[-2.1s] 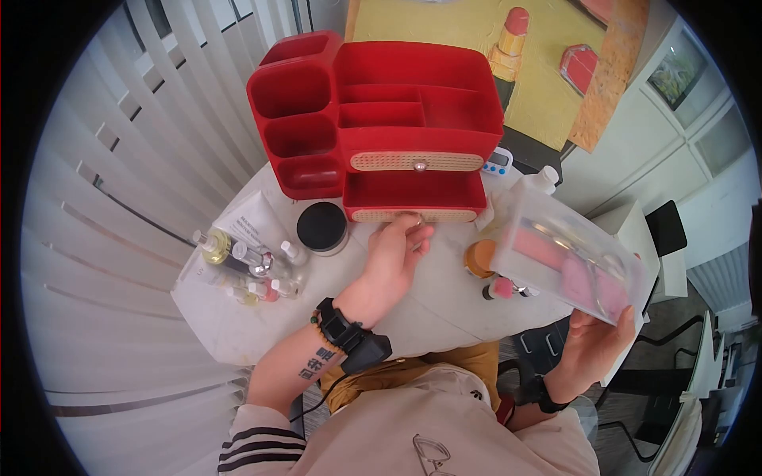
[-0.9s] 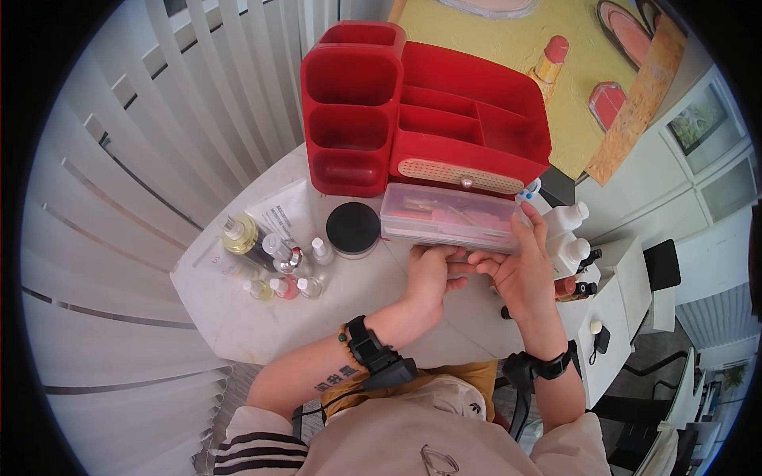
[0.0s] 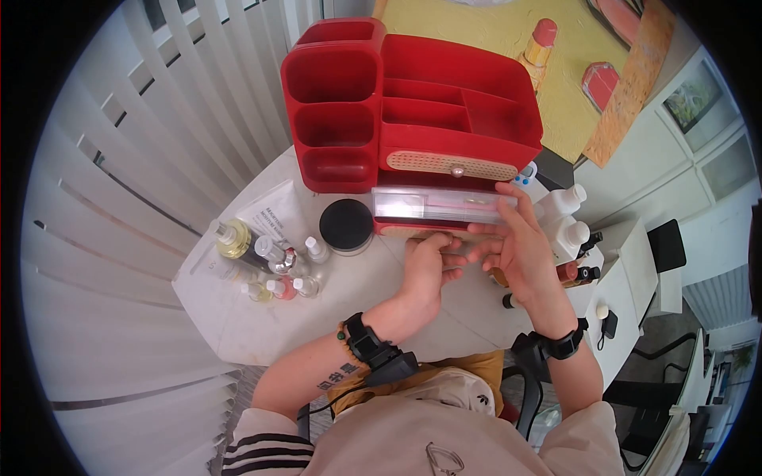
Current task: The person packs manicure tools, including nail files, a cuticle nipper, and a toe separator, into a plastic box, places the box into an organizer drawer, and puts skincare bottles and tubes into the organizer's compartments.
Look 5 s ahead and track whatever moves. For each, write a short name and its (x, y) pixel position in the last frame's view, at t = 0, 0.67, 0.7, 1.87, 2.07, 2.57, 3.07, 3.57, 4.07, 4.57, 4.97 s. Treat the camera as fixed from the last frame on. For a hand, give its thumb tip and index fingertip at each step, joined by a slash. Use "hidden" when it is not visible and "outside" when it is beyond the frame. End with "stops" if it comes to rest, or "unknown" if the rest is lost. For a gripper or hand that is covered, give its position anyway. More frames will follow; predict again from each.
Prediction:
left hand: (445, 236)/(451, 234) (445, 236)/(451, 236) (445, 236)/(452, 237) (447, 217)/(458, 233) (445, 219)/(456, 232) (447, 219)/(450, 234) (451, 228)/(454, 234) (449, 228)/(452, 234) (449, 229)/(459, 236) (442, 231)/(454, 235) (437, 228)/(452, 229)
right hand: (507, 199)/(498, 189) (500, 220)/(495, 199) (500, 220)/(496, 199) (504, 222)/(498, 201) (502, 226)/(497, 202) (453, 286)/(479, 292) (479, 251)/(499, 208) (472, 256)/(492, 216) (471, 235)/(499, 219) (487, 224)/(501, 214) (458, 253)/(457, 242)

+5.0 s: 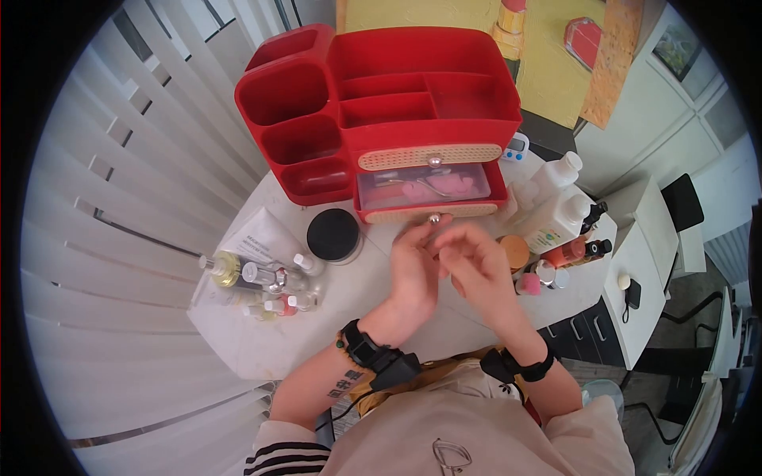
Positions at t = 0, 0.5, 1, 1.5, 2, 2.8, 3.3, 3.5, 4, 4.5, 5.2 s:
red drawer with woven front and pearl knob: (432, 212) (430, 192) (429, 179) stops
left hand: (425, 224)/(441, 222) (429, 212)/(426, 198) (424, 200)/(422, 184) (417, 196)/(431, 183) (426, 209)/(417, 242) (426, 226)/(431, 223) (439, 244)/(430, 242) (437, 244)/(428, 242) (448, 241)/(439, 229) (455, 242)/(437, 231) (454, 239)/(442, 230)
right hand: (443, 250)/(443, 238) (446, 308)/(480, 307) (447, 306)/(485, 304) (448, 307)/(486, 304) (446, 307)/(485, 303) (446, 311)/(481, 305) (448, 305)/(482, 307) (464, 293)/(477, 304) (479, 304)/(487, 313) stops

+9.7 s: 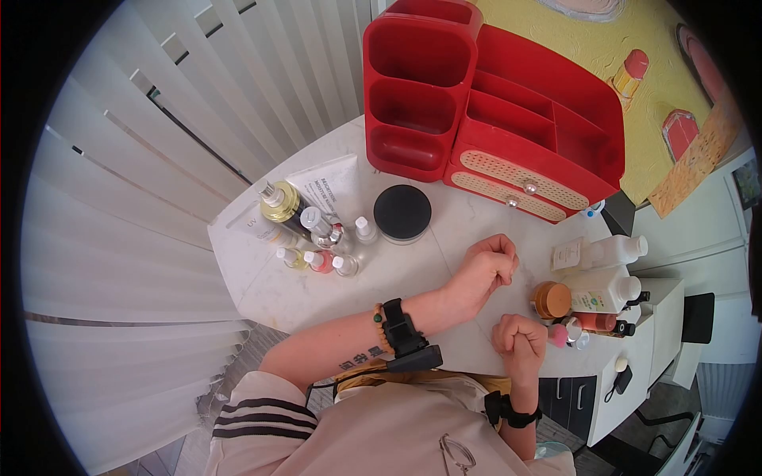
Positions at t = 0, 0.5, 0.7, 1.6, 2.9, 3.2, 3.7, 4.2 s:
left hand: (509, 274)/(507, 258) (509, 264)/(507, 259) (508, 264)/(509, 263) (504, 233)/(487, 274) (534, 237)/(511, 267) (523, 271)/(513, 276) (534, 276)/(519, 268) (519, 275)/(506, 258)

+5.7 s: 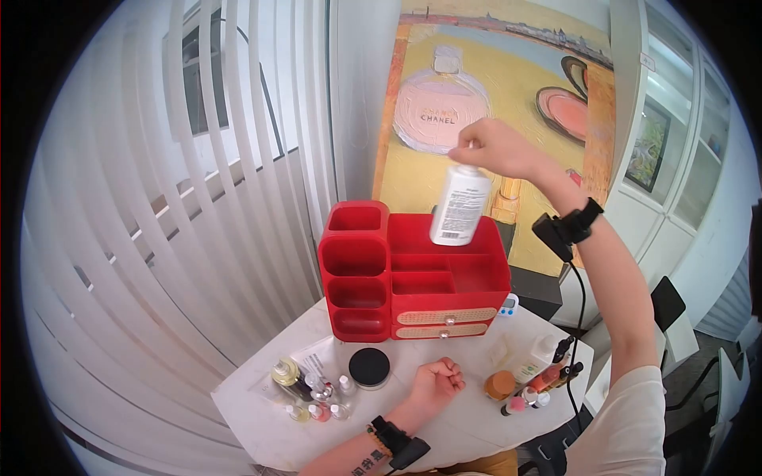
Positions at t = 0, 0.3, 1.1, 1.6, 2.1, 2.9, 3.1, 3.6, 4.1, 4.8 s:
white skincare bottle: (460, 206) (417, 213) (404, 227) (405, 225) (405, 225) (403, 226) (400, 225) stops
right hand: (459, 155)/(470, 157) (423, 177)/(424, 173) (398, 201)/(397, 191) (404, 248)/(405, 212) (410, 259)/(406, 222) (422, 243)/(411, 230) stops

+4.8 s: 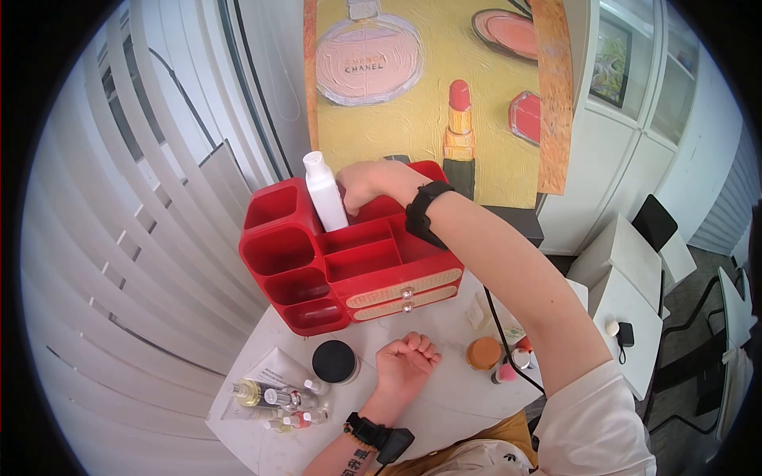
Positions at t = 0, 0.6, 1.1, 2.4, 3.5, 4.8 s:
left hand: (407, 345)/(409, 348) (430, 355)/(413, 343) (429, 355)/(412, 343) (431, 357)/(412, 344) (429, 356)/(416, 341) (420, 349)/(412, 342)
right hand: (358, 212)/(348, 195) (357, 213)/(348, 194) (356, 213)/(347, 196) (355, 213)/(347, 197) (358, 205)/(338, 182) (497, 308)/(489, 292)

